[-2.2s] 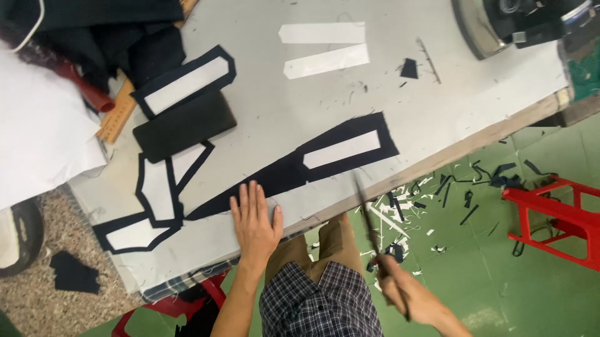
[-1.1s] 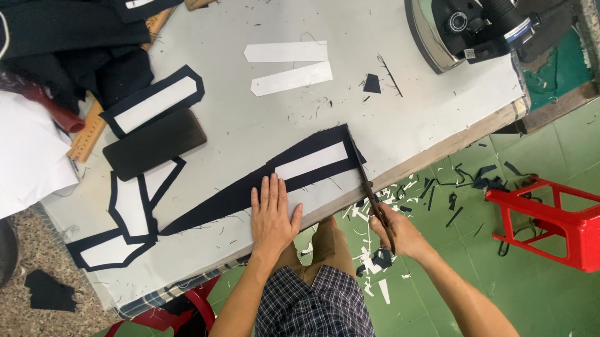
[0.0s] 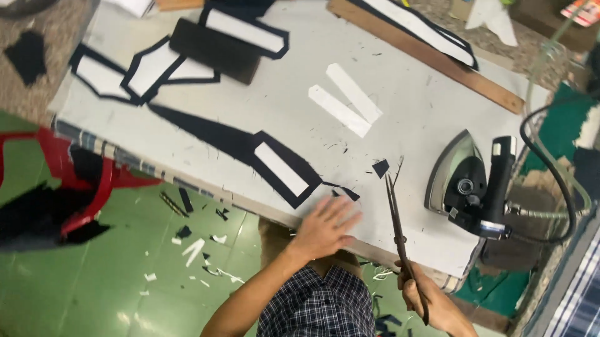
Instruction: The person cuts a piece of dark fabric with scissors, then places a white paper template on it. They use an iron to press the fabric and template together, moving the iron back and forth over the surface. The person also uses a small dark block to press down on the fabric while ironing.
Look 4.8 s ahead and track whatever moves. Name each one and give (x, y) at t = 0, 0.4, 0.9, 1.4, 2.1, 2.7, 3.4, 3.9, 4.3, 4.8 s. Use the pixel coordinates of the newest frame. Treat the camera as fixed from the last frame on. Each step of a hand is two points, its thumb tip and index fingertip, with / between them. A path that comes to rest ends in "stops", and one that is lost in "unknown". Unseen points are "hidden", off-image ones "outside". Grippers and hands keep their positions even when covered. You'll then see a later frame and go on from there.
large metal scissors: (400, 243) (374, 264) (344, 254) (352, 246) (346, 238) (335, 217) (357, 182) (355, 249) (326, 231) (331, 239)
small dark fabric piece with white template: (282, 169) (297, 178) (299, 179) (298, 178) (298, 177) (299, 180) (304, 205) (271, 150) (279, 152) (290, 166)
left hand: (358, 239)/(364, 212) (315, 226)/(303, 194) (284, 220)/(310, 213) (306, 208)/(308, 202) (304, 207)/(309, 205) (305, 210)/(309, 206) (280, 229)/(284, 227) (247, 162)/(244, 150) (266, 183)/(270, 185) (296, 196)/(300, 193)
right hand: (405, 279)/(391, 267) (389, 296)/(382, 293) (364, 286)/(349, 285) (367, 280)/(354, 272) (352, 268)/(352, 269) (337, 249)/(339, 249) (352, 213)/(350, 214) (370, 278)/(365, 279) (345, 263)/(330, 257) (344, 270)/(327, 268)

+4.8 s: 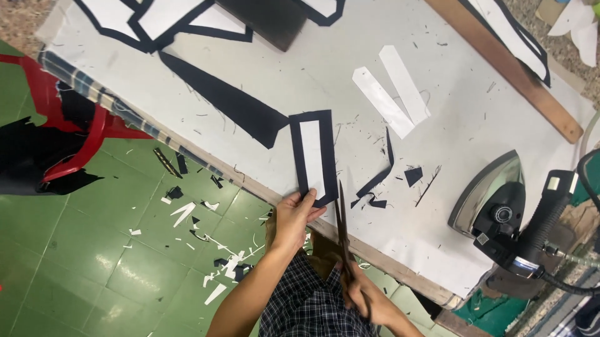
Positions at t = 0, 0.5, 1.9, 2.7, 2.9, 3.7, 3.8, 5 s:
large metal scissors: (344, 243) (339, 234) (338, 181) (392, 229) (395, 210) (453, 86) (456, 73) (452, 76)
small dark fabric piece with white template: (313, 157) (312, 157) (315, 167) (317, 149) (337, 108) outside stops
left hand: (315, 192)/(318, 188) (311, 192)/(314, 188) (308, 195)/(313, 202) (321, 148)/(320, 141) (332, 91)/(336, 82) (282, 142)/(278, 108) (285, 148)/(275, 113) (290, 109)/(298, 91)
right hand: (356, 283)/(332, 271) (339, 272)/(332, 266) (337, 209)/(330, 215) (384, 260)/(370, 252) (380, 242)/(367, 231) (437, 131)/(458, 111) (441, 121)/(458, 97) (359, 171)/(383, 160)

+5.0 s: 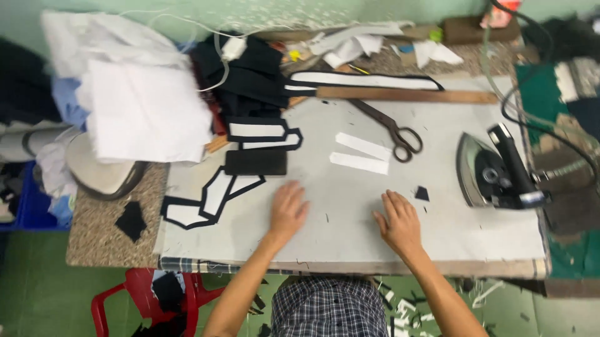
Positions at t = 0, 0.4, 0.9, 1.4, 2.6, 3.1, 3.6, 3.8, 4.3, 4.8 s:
large dark fabric panel: (262, 94) (262, 94) (255, 74) (372, 145) (226, 228) (250, 224) (314, 175) (312, 199) (304, 210) (302, 211)
white paper template strip: (359, 163) (359, 163) (359, 163) (359, 163) (334, 192) (326, 140) (331, 136) stops
white paper template strip: (363, 146) (363, 146) (363, 146) hidden (343, 194) (336, 133) (342, 111) stops
left hand: (308, 203)/(305, 191) (273, 207)/(252, 191) (273, 206)/(252, 190) (271, 206)/(251, 189) (182, 234)/(187, 233) (254, 220)/(253, 221) (221, 179)/(220, 174) (236, 209)/(237, 213) (278, 242)/(267, 222) (355, 273)/(344, 236)
right hand: (375, 212)/(383, 195) (312, 157)/(314, 146) (250, 94)/(263, 91) (392, 158)/(388, 139) (337, 199)/(358, 191) (317, 178)/(334, 152) (413, 206)/(405, 190) (399, 208)/(406, 197) (451, 296)/(453, 305) outside/(423, 324)

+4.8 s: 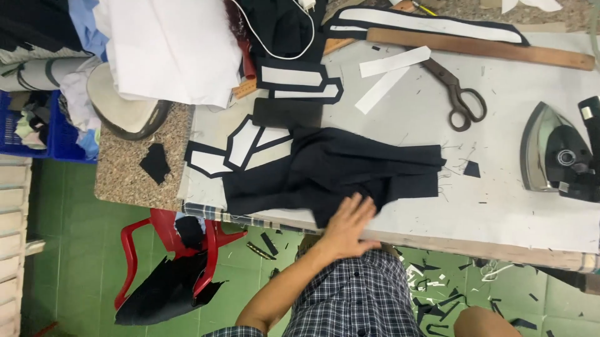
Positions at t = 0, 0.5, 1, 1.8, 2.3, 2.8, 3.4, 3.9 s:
large dark fabric panel: (333, 175) (336, 194) (404, 100) (346, 202) (352, 196) (348, 199) (341, 201) (338, 204)
left hand: (383, 246)/(376, 207) (292, 184)/(279, 158) (232, 118)/(248, 97) (247, 224)/(264, 214) (345, 188)/(336, 169) (357, 182)/(350, 157) (286, 228)/(274, 205) (354, 186)/(340, 159)
right hand: (474, 334)/(462, 317) (406, 171)/(400, 159) (591, 141)/(593, 119) (452, 281)/(436, 270) (437, 185)/(446, 171) (443, 175)/(456, 176) (406, 261)/(419, 233) (384, 141)/(385, 129)

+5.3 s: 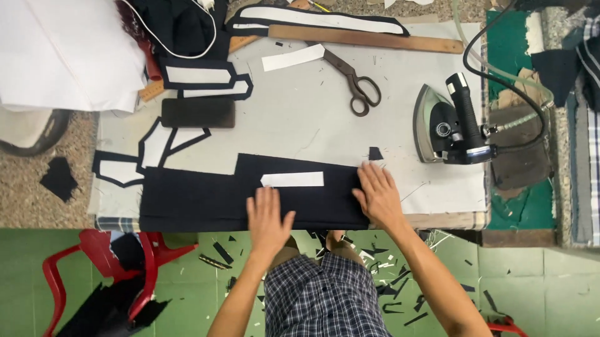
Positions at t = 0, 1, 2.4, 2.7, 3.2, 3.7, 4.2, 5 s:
steam iron: (447, 129) (447, 129) (445, 142) (397, 169) (371, 178) (370, 178) (365, 175) (326, 170)
left hand: (295, 211)/(277, 190) (343, 211)/(326, 188) (336, 201)/(323, 175) (334, 202)/(320, 178) (330, 198)/(316, 175) (300, 199)/(280, 181) (315, 197)/(300, 176) (226, 146)/(212, 134)
right hand: (352, 189)/(357, 169) (440, 149)/(471, 124) (444, 124)/(448, 118) (401, 173)/(402, 148) (358, 189)/(361, 169) (359, 190)/(364, 172) (353, 188)/(356, 167) (310, 180)/(314, 160)

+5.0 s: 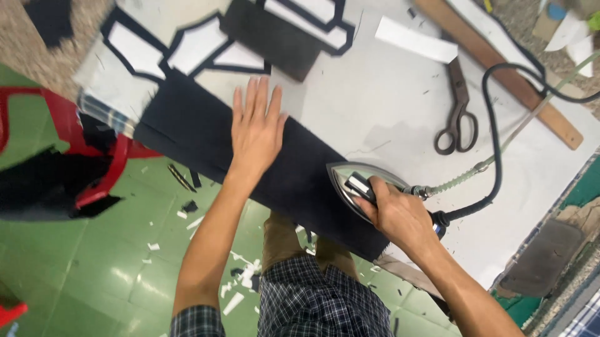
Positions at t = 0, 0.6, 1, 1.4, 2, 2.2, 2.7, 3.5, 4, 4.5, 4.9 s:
steam iron: (375, 196) (377, 196) (384, 213) (384, 213) (361, 200) (355, 195) (355, 194) (362, 198) (357, 198) (357, 200) (356, 203)
dark rectangular block: (270, 39) (299, 60) (284, 251) (428, 274) (424, 233) (424, 238) (427, 250) (207, 132) (196, 131) (217, 134) (220, 138)
left hand: (287, 111)/(280, 87) (298, 93)/(318, 37) (253, 259)/(272, 226) (448, 285)/(461, 267) (446, 236)/(438, 243) (441, 241)/(446, 249) (455, 249)/(461, 249) (232, 137)/(213, 113) (219, 135)/(198, 112) (239, 149)/(227, 120) (243, 146)/(228, 120)
right hand: (358, 203)/(373, 182) (361, 201)/(365, 173) (363, 210)/(364, 178) (359, 207)/(372, 185) (339, 198)/(359, 185) (334, 192)/(354, 179) (331, 191)/(350, 174) (341, 188)/(364, 184) (342, 188)/(367, 184) (341, 196)/(363, 186) (339, 199)/(364, 189)

